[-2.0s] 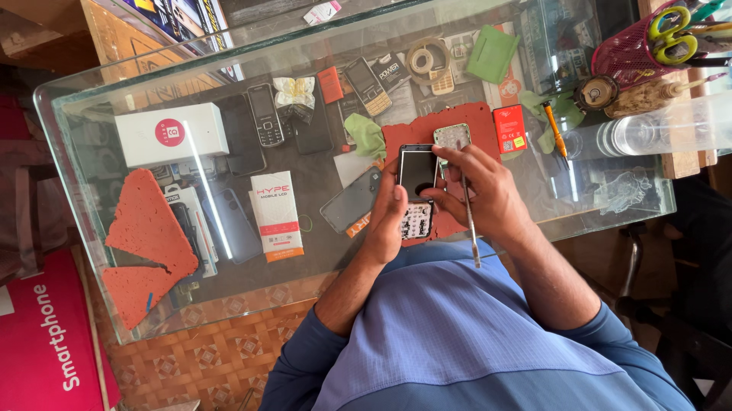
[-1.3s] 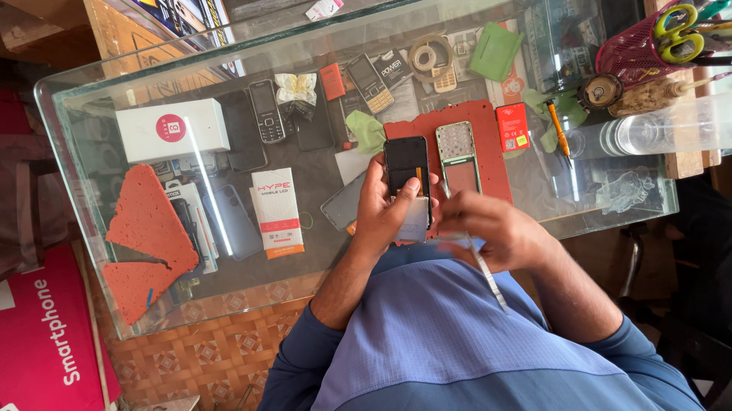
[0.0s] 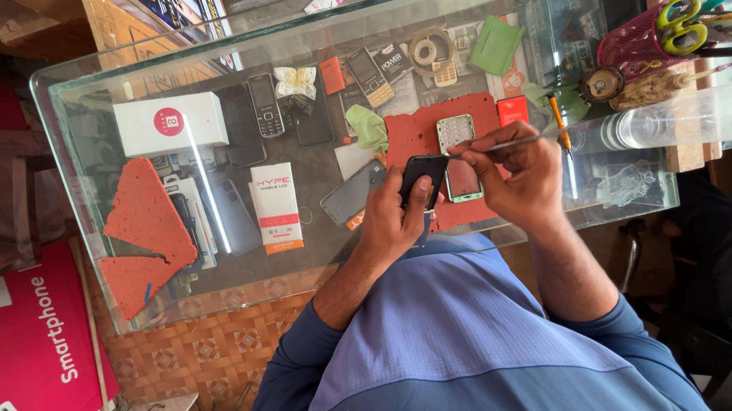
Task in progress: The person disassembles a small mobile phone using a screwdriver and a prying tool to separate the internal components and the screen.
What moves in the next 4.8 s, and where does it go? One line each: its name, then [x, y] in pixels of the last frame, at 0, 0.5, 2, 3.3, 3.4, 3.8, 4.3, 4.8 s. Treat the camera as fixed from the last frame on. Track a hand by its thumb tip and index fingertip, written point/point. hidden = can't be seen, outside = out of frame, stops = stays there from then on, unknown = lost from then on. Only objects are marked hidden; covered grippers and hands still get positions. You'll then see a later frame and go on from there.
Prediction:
metal prying tool: [509, 144] [531, 173] [512, 162] [515, 139] [520, 140] [508, 145] [518, 166] [527, 141]
black foam pad: [424, 171] [409, 160] [419, 163] [418, 166] [420, 167] [424, 169] stops
phone screen with attached circuit board: [422, 231] [423, 222] [427, 232] [410, 229] [411, 230] [413, 232] [415, 236] [409, 237]
left hand: [427, 182]/[423, 178] [413, 170]/[415, 166] [422, 171]/[428, 159] [428, 184]/[426, 169] [429, 183]/[428, 170] [429, 183]/[432, 177] [435, 190]/[434, 183] [434, 189]/[435, 184]
right hand: [469, 152]/[477, 149] [466, 170]/[478, 165] [469, 159]/[475, 167] [478, 149]/[469, 146] [476, 151]/[468, 147] [469, 153]/[470, 142] [454, 161]/[460, 156] [464, 153]/[470, 147]

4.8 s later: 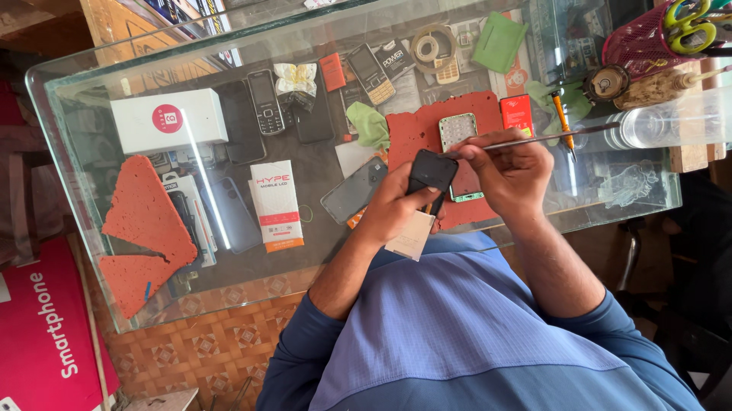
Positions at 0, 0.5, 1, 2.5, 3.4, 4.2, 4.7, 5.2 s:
black mobile phone body: [429, 183] [431, 186] [430, 186] [432, 190] [335, 177] [290, 217] hidden hidden
metal prying tool: [532, 139] [537, 155] hidden [498, 128] [658, 112] [568, 190] [510, 157] [491, 169]
black foam pad: [432, 169] [435, 173] [435, 173] [584, 196] hidden hidden [485, 154] [503, 172]
phone screen with attached circuit board: [411, 235] [416, 234] [420, 238] [410, 241] [352, 223] [312, 258] hidden hidden
left hand: [437, 187]/[438, 181] [439, 190]/[441, 180] [441, 190]/[438, 181] [443, 197]/[445, 183] [347, 172]/[342, 154] [292, 221]/[265, 191] unknown
right hand: [468, 150]/[474, 145] [478, 157]/[486, 154] [463, 167]/[467, 170] [468, 138]/[465, 145] [626, 119]/[586, 137] [561, 183]/[557, 187] [492, 168]/[511, 157] [491, 176]/[500, 151]

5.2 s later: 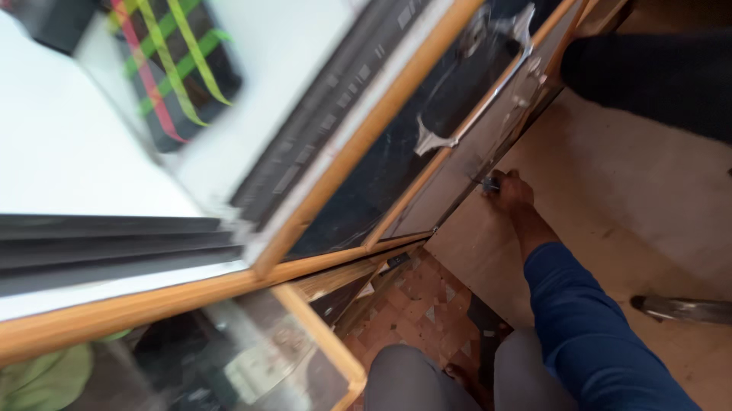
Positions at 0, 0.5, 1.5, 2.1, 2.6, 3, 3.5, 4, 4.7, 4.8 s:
black mobile phone body: hidden hidden [371, 214] [354, 219] [397, 233] [408, 233] [406, 234] [408, 232] [400, 220] [398, 219]
metal prying tool: [480, 180] [501, 171] [447, 127] [360, 177] [502, 196] [519, 231] [498, 183] [502, 179] [489, 243] [485, 246]
black foam pad: [492, 184] [508, 182] [434, 139] [346, 185] [314, 210] stops
phone screen with attached circuit board: hidden hidden [387, 251] [370, 274] [405, 302] [418, 304] [414, 304] [412, 302] [415, 290] [416, 288]
right hand: [480, 187]/[490, 163] [492, 172]/[500, 170] [443, 141]/[449, 138] [363, 186]/[366, 170] [489, 196]/[503, 185] [467, 222]/[485, 217] [459, 195]/[478, 187] [466, 189]/[480, 186] [441, 229]/[458, 227] [435, 231]/[455, 232]

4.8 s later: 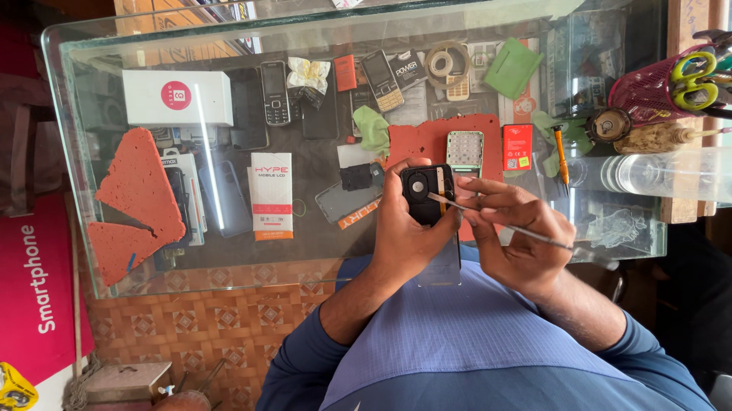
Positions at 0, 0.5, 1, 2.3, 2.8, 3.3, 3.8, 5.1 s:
black mobile phone body: [429, 200] [423, 197] [424, 197] [436, 195] [447, 188] [450, 173] [414, 151] [414, 169]
metal prying tool: [517, 227] [513, 212] [521, 229] [442, 165] [457, 158] [501, 134] [466, 175] [547, 219]
phone screen with attached circuit board: [440, 266] [444, 263] [445, 260] [437, 243] [450, 240] [456, 227] [436, 194] [396, 158]
left hand: [459, 207]/[427, 164] [458, 208]/[423, 165] [457, 209]/[422, 164] [412, 175]/[435, 156] [403, 166]/[445, 162] [439, 187]/[446, 168] [409, 165]/[408, 149] [413, 193]/[404, 137]
right hand: [469, 211]/[490, 212] [478, 204]/[494, 203] [477, 212]/[499, 212] [446, 186]/[452, 156] [453, 175]/[463, 168] [481, 159]/[487, 156] [451, 213]/[460, 163] [496, 202]/[522, 190]

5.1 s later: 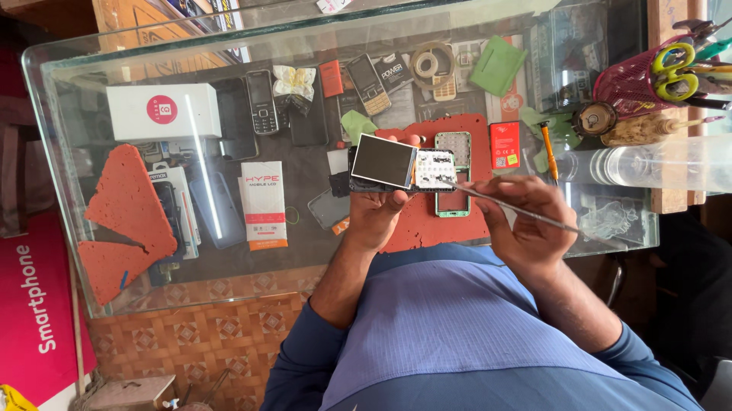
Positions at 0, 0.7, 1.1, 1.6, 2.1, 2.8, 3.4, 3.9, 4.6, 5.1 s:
black mobile phone body: [403, 171] [402, 167] [403, 161] [401, 162] [402, 164] [400, 152] [392, 166] [391, 175] stops
metal prying tool: [535, 216] [528, 240] [535, 196] [524, 201] [510, 177] [529, 157] [534, 234] [519, 248] [529, 245] [536, 242]
phone screen with attached circuit board: [384, 161] [380, 162] [392, 140] [393, 142] [400, 143] [383, 134] [367, 162] [366, 175] stops
left hand: [403, 196]/[392, 140] [396, 194]/[387, 140] [376, 162]/[405, 141] [415, 173]/[409, 157] [396, 161]/[404, 144] [384, 159]/[399, 125] [427, 199]/[370, 123] [432, 205]/[385, 145] [429, 200]/[372, 146] [429, 201]/[374, 141]
right hand: [485, 200]/[509, 188] [479, 207]/[492, 209] [484, 190]/[497, 182] [472, 195]/[484, 187] [474, 182]/[479, 176] [497, 158]/[503, 157] [473, 211]/[492, 207] [464, 210]/[486, 214] [474, 204]/[492, 208] [482, 200]/[499, 204]

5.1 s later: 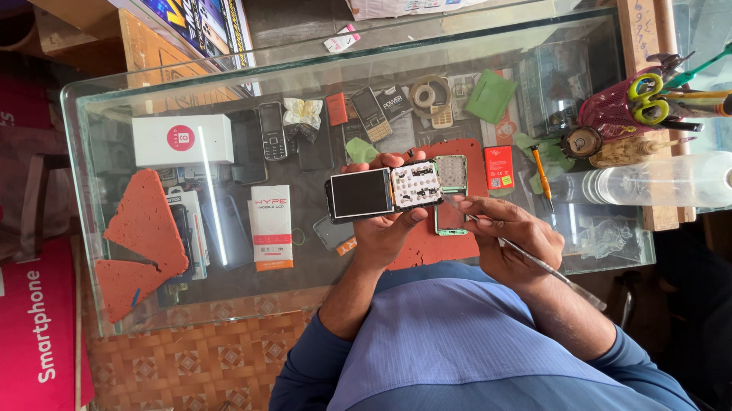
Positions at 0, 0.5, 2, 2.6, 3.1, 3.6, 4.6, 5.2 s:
black mobile phone body: [384, 191] [391, 191] [429, 204] [424, 195] [421, 196] [417, 192] [418, 181] [405, 190]
metal prying tool: [524, 253] [543, 216] [560, 275] [564, 281] [545, 293] [570, 278] [482, 190] [472, 179]
phone screen with attached circuit board: [360, 193] [367, 193] [406, 205] [401, 193] [397, 196] [392, 186] [406, 163] [443, 203]
left hand: [423, 217]/[371, 162] [428, 219]/[380, 163] [466, 230]/[424, 180] [460, 231]/[420, 168] [457, 227]/[417, 168] [445, 227]/[413, 158] [438, 205]/[418, 150] [417, 211]/[421, 167]
right hand: [472, 215]/[488, 219] [497, 205]/[512, 203] [492, 247]/[517, 238] [493, 248]/[525, 241] [486, 246]/[520, 250] [507, 251]/[534, 244] [473, 213]/[469, 190] [459, 205]/[451, 190]

